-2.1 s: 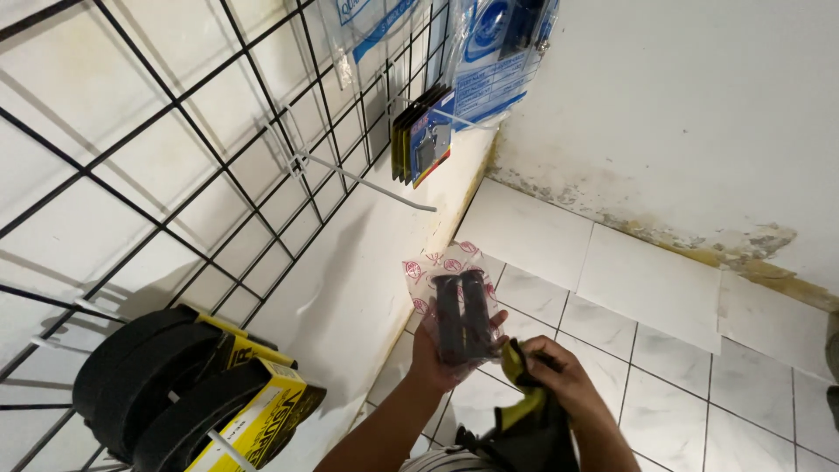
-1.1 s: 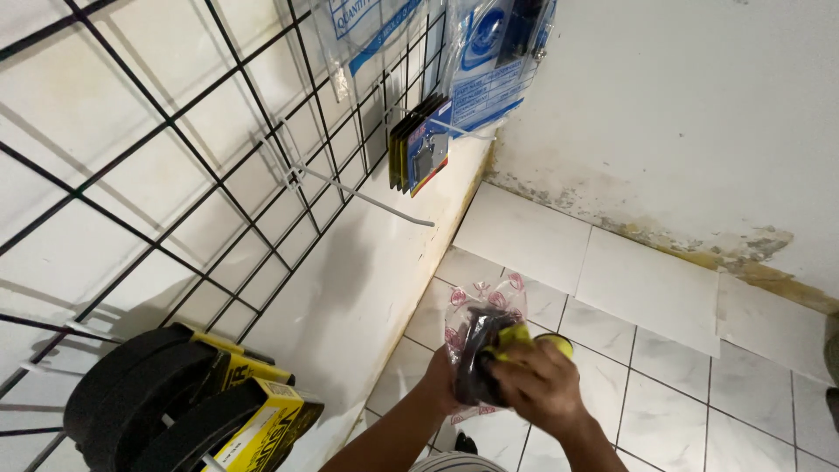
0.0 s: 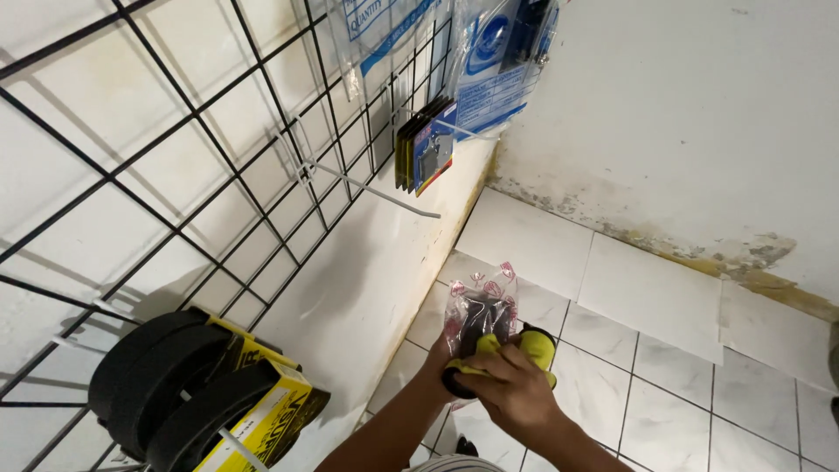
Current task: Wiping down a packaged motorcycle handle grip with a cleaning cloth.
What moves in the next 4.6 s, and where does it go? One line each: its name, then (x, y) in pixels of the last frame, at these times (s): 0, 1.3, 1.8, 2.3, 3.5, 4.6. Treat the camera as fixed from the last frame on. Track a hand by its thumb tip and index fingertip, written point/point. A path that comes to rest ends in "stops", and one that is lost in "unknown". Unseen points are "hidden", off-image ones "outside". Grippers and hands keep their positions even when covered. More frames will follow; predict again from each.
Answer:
black handle grips in clear plastic bag: (480, 330) (472, 333) (470, 338) (467, 343) (460, 322) (465, 321)
yellow and grey cleaning cloth: (514, 353) (521, 349) (522, 329) (519, 321) (489, 344) (506, 350)
left hand: (456, 312)/(498, 322) (445, 306)/(471, 294) (506, 365)/(491, 307) (448, 312)/(476, 299) (472, 325)/(483, 305) (463, 298)/(480, 292)
right hand: (473, 381)/(459, 370) (509, 331)/(512, 309) (491, 362)/(484, 337) (487, 349)/(484, 318) (482, 397)/(467, 364) (492, 331)/(485, 295)

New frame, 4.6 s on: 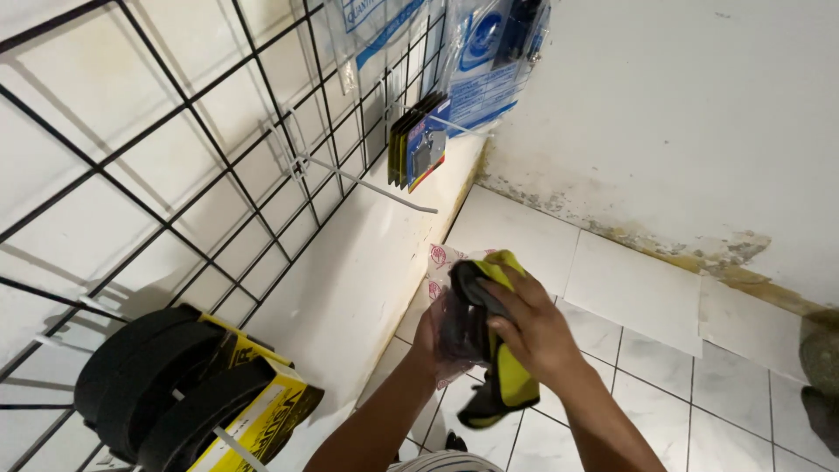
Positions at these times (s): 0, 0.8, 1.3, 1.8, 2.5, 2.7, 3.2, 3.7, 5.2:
black handle grips in clear plastic bag: (458, 319) (448, 313) (452, 309) (454, 308) (463, 291) (474, 287) (493, 287) (490, 286) (483, 293)
yellow and grey cleaning cloth: (499, 347) (484, 347) (485, 362) (494, 411) (523, 382) (510, 403) (481, 404) (480, 400) (488, 390)
left hand: (456, 295)/(473, 290) (434, 292)/(459, 281) (448, 332)/(462, 279) (410, 285)/(459, 272) (456, 304)/(451, 264) (466, 304)/(467, 266) (486, 306)/(482, 265) (482, 317)/(477, 278) (478, 325)/(473, 289)
right hand: (485, 328)/(479, 293) (486, 380)/(477, 371) (494, 369)/(490, 351) (494, 369)/(480, 345) (530, 345)/(524, 344) (506, 369)/(500, 350) (501, 348)/(473, 338) (499, 342)/(485, 333) (516, 334)/(509, 333)

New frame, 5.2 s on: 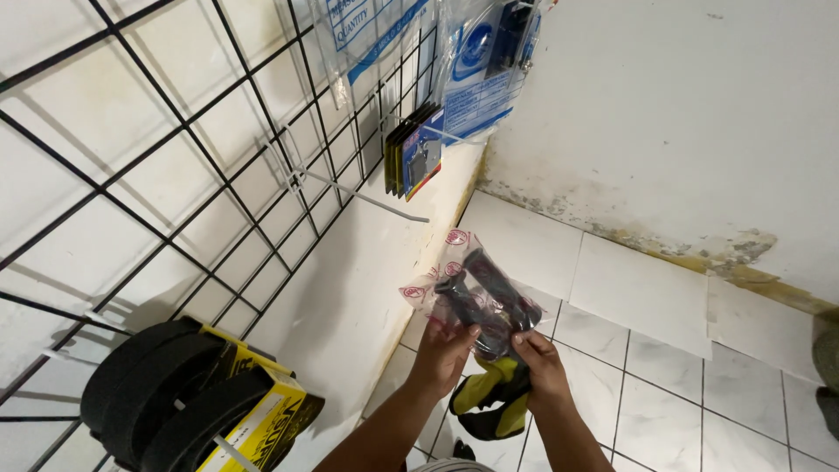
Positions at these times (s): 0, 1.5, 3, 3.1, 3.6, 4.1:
black handle grips in clear plastic bag: (482, 299) (471, 292) (513, 316) (511, 319) (509, 317) (522, 316)
yellow and grey cleaning cloth: (492, 397) (493, 395) (504, 398) (509, 397) (503, 397) (526, 392)
left hand: (477, 332)/(471, 296) (471, 335)/(459, 292) (460, 316)/(465, 305) (462, 319)/(467, 309) (463, 313)/(472, 302) (445, 319)/(460, 292)
right hand: (518, 339)/(511, 338) (495, 360)/(494, 356) (532, 340)/(521, 338) (532, 345)/(523, 337) (527, 343)/(521, 337) (544, 341)/(534, 330)

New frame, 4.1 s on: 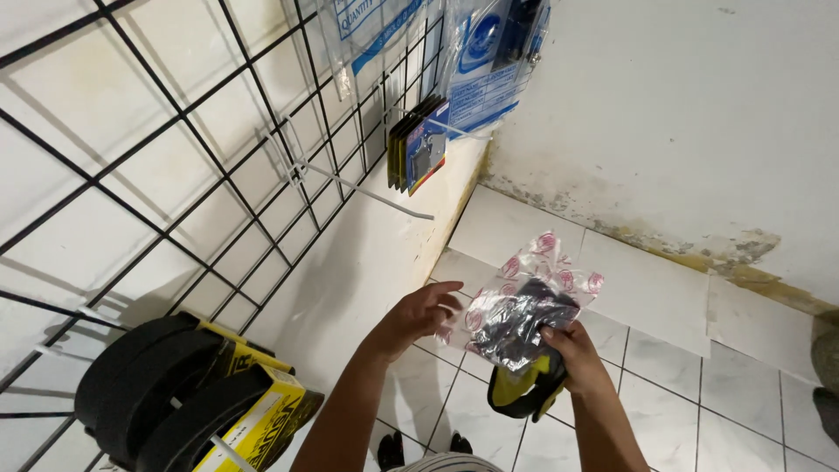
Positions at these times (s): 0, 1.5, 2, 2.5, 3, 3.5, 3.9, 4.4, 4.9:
black handle grips in clear plastic bag: (523, 309) (464, 303) (467, 295) (475, 298) (488, 328) (480, 299) (496, 291) (474, 320) (504, 283)
yellow and grey cleaning cloth: (526, 385) (541, 383) (501, 345) (579, 320) (537, 316) (509, 327) (514, 329) (519, 364) (521, 331)
left hand: (447, 312)/(462, 285) (448, 302)/(476, 287) (457, 304)/(466, 271) (468, 340)/(481, 291) (462, 366)/(482, 324) (477, 369)/(492, 330) (487, 379)/(495, 358) (462, 363)/(477, 319) (470, 308)/(505, 322)
right hand: (545, 335)/(535, 324) (537, 353)/(536, 352) (495, 365)/(498, 347) (548, 387)/(547, 347) (539, 313)/(526, 293) (479, 380)/(472, 369) (483, 347)/(475, 330) (525, 345)/(519, 328) (478, 381)/(489, 332)

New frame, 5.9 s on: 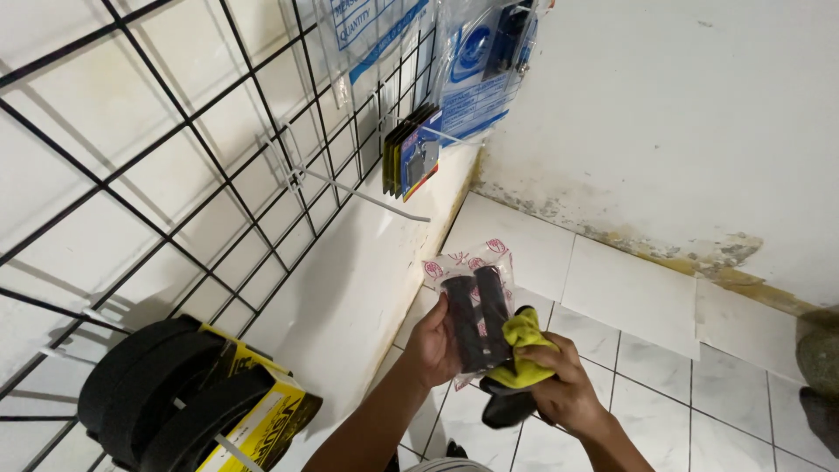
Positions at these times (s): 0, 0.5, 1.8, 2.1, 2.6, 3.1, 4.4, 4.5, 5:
black handle grips in clear plastic bag: (476, 316) (473, 309) (489, 370) (490, 350) (459, 289) (454, 304) (473, 342) stops
yellow and grey cleaning cloth: (516, 364) (511, 322) (487, 298) (540, 356) (486, 323) (497, 329) (536, 339) (545, 350) (549, 362)
left hand: (443, 293)/(482, 293) (473, 324)/(496, 309) (484, 384)/(495, 328) (472, 378)/(493, 319) (453, 320)/(476, 297) (424, 294)/(457, 290) (459, 365)/(476, 320) (459, 370)/(478, 325) (458, 379)/(481, 335)
right hand: (522, 381)/(525, 382) (508, 372)/(500, 344) (489, 317)/(488, 281) (526, 294)/(517, 296) (455, 356)/(456, 331) (477, 378)/(477, 368) (547, 322)/(534, 320) (551, 315)/(542, 323) (531, 320)/(525, 314)

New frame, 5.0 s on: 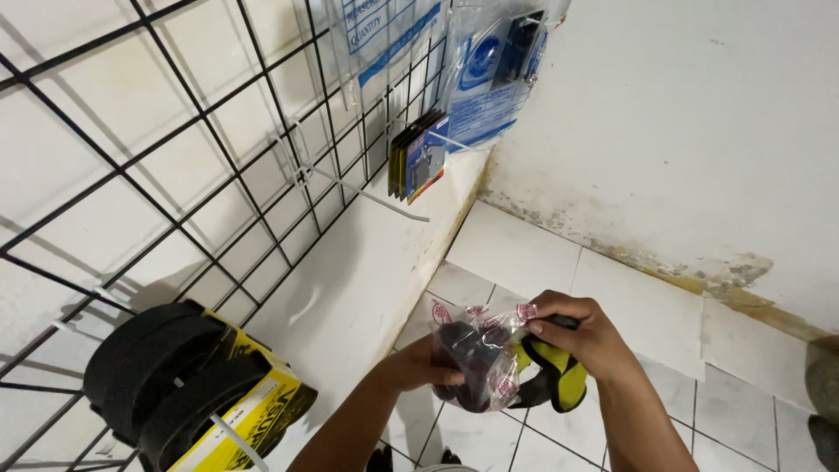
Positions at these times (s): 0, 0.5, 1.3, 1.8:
black handle grips in clear plastic bag: (478, 354) (514, 337) (497, 306) (492, 296)
yellow and grey cleaning cloth: (552, 371) (578, 353) (568, 326) (585, 288)
left hand: (459, 384)/(484, 342) (465, 309)/(478, 304) (488, 276)/(481, 261) (462, 267)/(455, 258)
right hand: (535, 329)/(529, 322) (554, 319)/(548, 313) (552, 286)/(552, 283) (553, 249)/(552, 246)

